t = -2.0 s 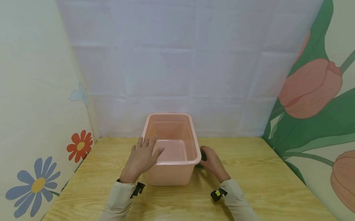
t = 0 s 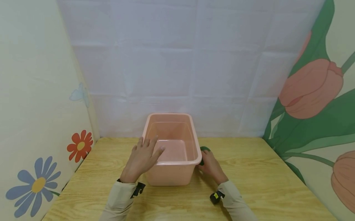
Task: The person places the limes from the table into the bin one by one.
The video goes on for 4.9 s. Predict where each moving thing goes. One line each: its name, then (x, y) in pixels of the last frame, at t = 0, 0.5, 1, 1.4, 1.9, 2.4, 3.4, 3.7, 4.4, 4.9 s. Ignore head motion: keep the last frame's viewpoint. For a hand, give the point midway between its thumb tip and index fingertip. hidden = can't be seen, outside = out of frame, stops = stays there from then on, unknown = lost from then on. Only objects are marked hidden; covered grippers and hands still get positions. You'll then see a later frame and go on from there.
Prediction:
dark green lime: (202, 161) (203, 160) (204, 157) (204, 154) (205, 152) (205, 151) (206, 148) (206, 148) (206, 145) (207, 145)
right hand: (200, 160) (200, 159) (202, 157) (204, 154) (205, 152) (206, 151) (207, 148) (208, 147) (209, 145) (211, 144)

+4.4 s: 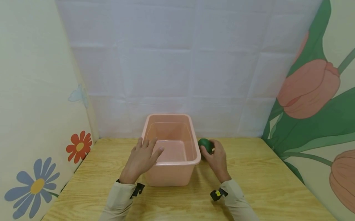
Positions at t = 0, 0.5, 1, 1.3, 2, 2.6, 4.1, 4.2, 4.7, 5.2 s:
dark green lime: (205, 145) (206, 145) (206, 143) (206, 143) (206, 142) (207, 142) (203, 140) (202, 140) (199, 140) (169, 148)
right hand: (208, 145) (210, 144) (210, 143) (210, 143) (210, 141) (210, 141) (208, 140) (207, 140) (204, 140) (200, 141)

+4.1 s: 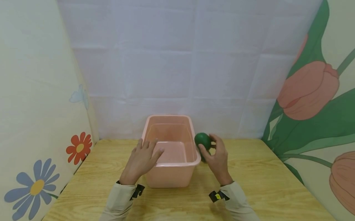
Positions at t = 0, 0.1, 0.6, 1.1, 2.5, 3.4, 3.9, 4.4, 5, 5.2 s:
dark green lime: (202, 141) (202, 141) (198, 142) (168, 148) stops
right hand: (208, 141) (207, 141) (203, 141) (199, 142) (205, 142) stops

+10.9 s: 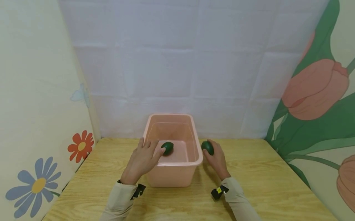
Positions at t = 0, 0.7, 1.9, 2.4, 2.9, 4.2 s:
dark green lime: (207, 147) (208, 146) (209, 144) (209, 143) (210, 142) (208, 140)

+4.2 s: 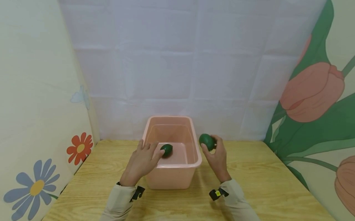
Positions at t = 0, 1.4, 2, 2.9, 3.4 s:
dark green lime: (207, 142) (203, 140) (199, 142) (194, 145) (181, 164)
right hand: (210, 141) (206, 141) (203, 142) (197, 144) (197, 147)

